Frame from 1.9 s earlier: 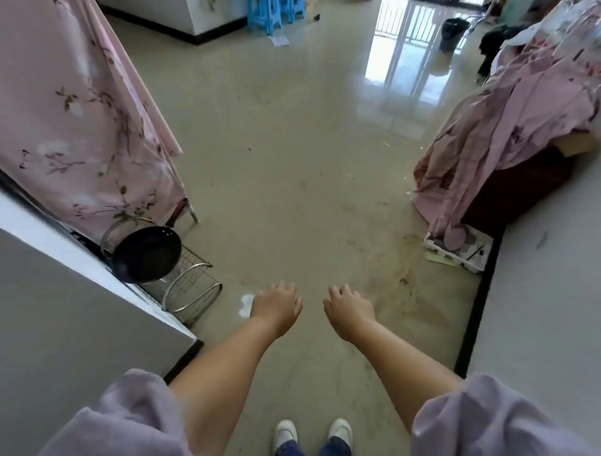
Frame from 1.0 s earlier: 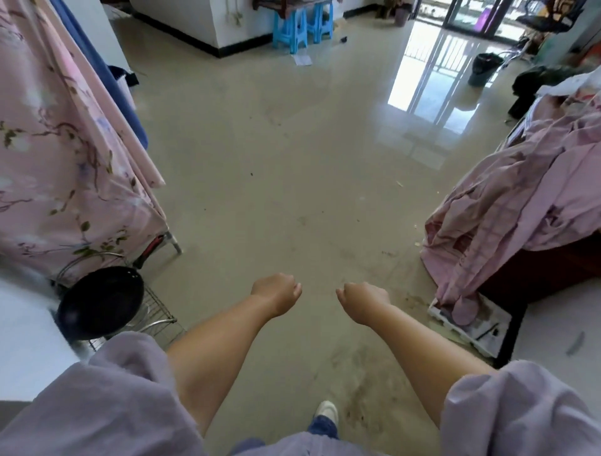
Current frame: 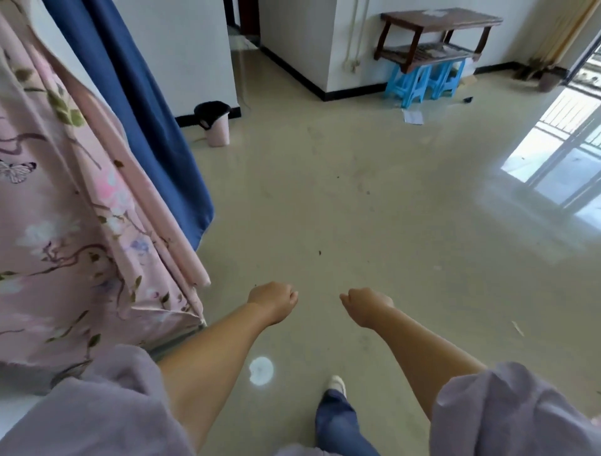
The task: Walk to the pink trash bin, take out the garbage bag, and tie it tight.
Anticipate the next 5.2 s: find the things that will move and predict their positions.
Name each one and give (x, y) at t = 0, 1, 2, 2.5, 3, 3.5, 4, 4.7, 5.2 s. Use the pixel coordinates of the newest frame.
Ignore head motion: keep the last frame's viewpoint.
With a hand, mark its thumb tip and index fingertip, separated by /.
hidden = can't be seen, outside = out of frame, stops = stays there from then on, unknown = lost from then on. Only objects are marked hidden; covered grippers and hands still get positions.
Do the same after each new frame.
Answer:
left hand: (294, 288)/(284, 300) (251, 121)/(247, 131) (224, 78)/(223, 86) (212, 74)/(212, 80) (207, 108)/(204, 112) (204, 120)/(200, 122) (199, 120)/(195, 124) (199, 122)/(199, 128) (195, 117)/(195, 116)
right hand: (346, 293)/(350, 298) (281, 122)/(286, 130) (249, 75)/(252, 82) (233, 68)/(236, 74) (227, 102)/(229, 105) (228, 111)/(230, 109) (225, 112)/(229, 116) (226, 112)/(228, 115) (233, 104)/(231, 105)

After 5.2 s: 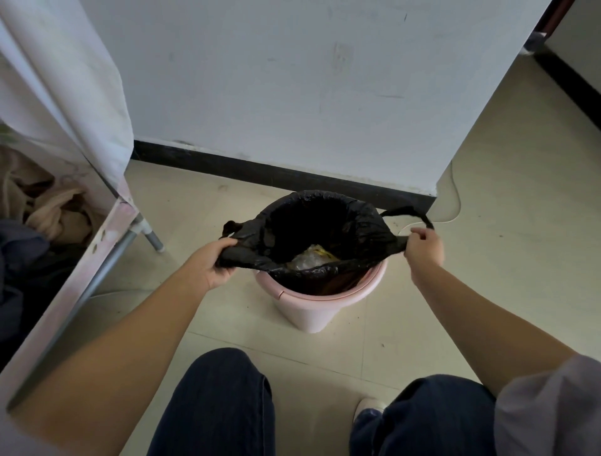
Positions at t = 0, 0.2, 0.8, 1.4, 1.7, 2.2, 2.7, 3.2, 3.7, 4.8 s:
black garbage bag: (316, 240) (313, 241) (312, 246) (319, 268) (324, 262) (312, 268) (317, 247) (358, 150) (393, 288) (375, 307)
pink trash bin: (317, 277) (317, 277) (317, 277) (317, 277) (317, 277) (317, 277) (313, 264) (263, 245) (263, 240) (263, 235)
left hand: (240, 242)/(242, 241) (274, 225)/(282, 219) (264, 210)/(264, 214) (302, 237)/(322, 234) (315, 239)/(324, 251) (306, 228)/(318, 214) (265, 277)/(261, 268) (242, 271)/(231, 263) (242, 260)/(231, 266) (337, 226)/(346, 220)
right hand: (418, 239)/(409, 232) (358, 218)/(347, 215) (321, 233)/(318, 229) (334, 276)/(325, 277) (340, 231)/(329, 227) (319, 248)/(313, 253) (339, 193)/(334, 201) (416, 60)/(409, 56) (401, 233)/(395, 239) (401, 262)/(396, 269)

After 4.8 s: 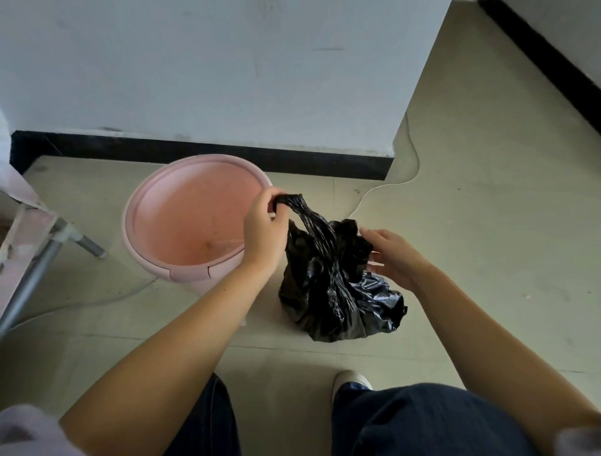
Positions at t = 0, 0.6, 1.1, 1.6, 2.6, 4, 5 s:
black garbage bag: (336, 282) (332, 276) (326, 283) (323, 273) (323, 302) (323, 313) (319, 319)
left hand: (281, 202)/(290, 194) (259, 174)/(266, 183) (242, 171)/(248, 182) (244, 175)/(253, 189) (343, 233)/(347, 231) (228, 301)/(229, 314) (324, 279)/(346, 252)
right hand: (357, 231)/(353, 240) (352, 229)/(362, 213) (369, 288)/(381, 280) (392, 218)/(403, 228) (319, 225)/(316, 260) (425, 282)/(430, 271) (318, 281)/(320, 290)

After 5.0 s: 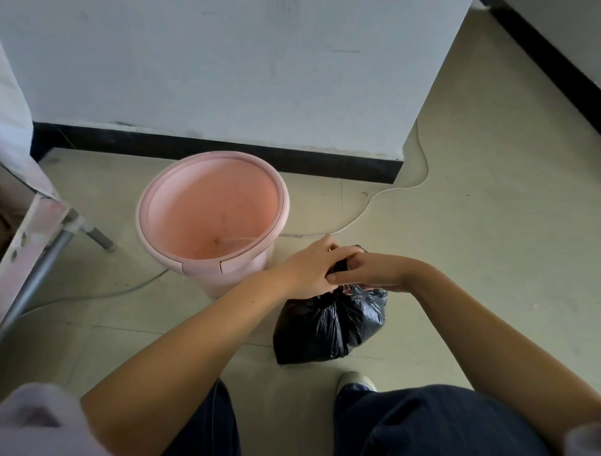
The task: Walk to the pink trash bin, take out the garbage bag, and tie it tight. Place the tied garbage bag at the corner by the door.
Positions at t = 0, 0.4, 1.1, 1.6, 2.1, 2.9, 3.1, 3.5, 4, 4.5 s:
black garbage bag: (329, 318) (334, 309) (363, 246) outside hidden hidden hidden hidden hidden hidden
left hand: (334, 278)/(357, 252) (333, 263)/(327, 271) (366, 209)/(359, 216) unknown
right hand: (329, 279)/(331, 288) (348, 261)/(359, 273) (397, 205)/(405, 221) outside unknown

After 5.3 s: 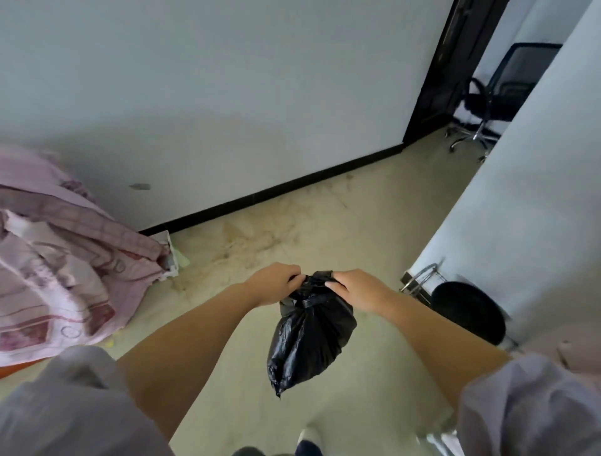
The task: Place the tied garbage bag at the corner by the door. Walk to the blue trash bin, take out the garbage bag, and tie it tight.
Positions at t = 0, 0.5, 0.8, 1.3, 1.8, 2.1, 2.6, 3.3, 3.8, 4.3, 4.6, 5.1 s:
black garbage bag: (311, 332) (303, 209) (328, 180) (382, 140) (400, 115) (408, 110) (413, 120) (393, 154) stops
left hand: (303, 274)/(290, 285) (308, 162)/(299, 167) (339, 135)/(330, 139) (390, 100)/(382, 104) (409, 79)/(404, 81) (413, 78)/(409, 81) (406, 88)/(406, 92) (382, 106)/(386, 102) (384, 105)/(387, 102) (394, 79)/(392, 83) (381, 64)/(379, 69) (346, 71)/(344, 77)
right hand: (325, 280)/(330, 284) (322, 167)/(331, 174) (350, 140)/(353, 148) (399, 106)/(403, 111) (419, 81)/(419, 88) (421, 76)/(423, 82) (416, 93)/(419, 97) (400, 133)/(401, 136) (400, 133)/(403, 133) (409, 83)/(408, 86) (399, 63)/(398, 67) (360, 65)/(360, 70)

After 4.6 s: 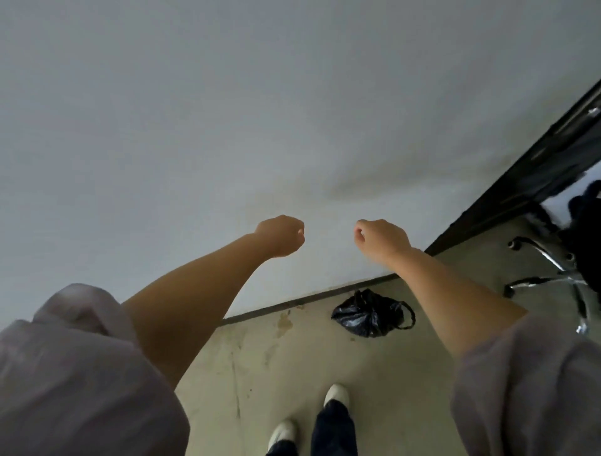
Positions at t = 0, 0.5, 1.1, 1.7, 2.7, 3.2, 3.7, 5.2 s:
left hand: (300, 230)/(299, 232) (80, 327)/(91, 329) outside outside unknown
right hand: (362, 231)/(362, 237) (185, 266)/(195, 272) outside outside unknown

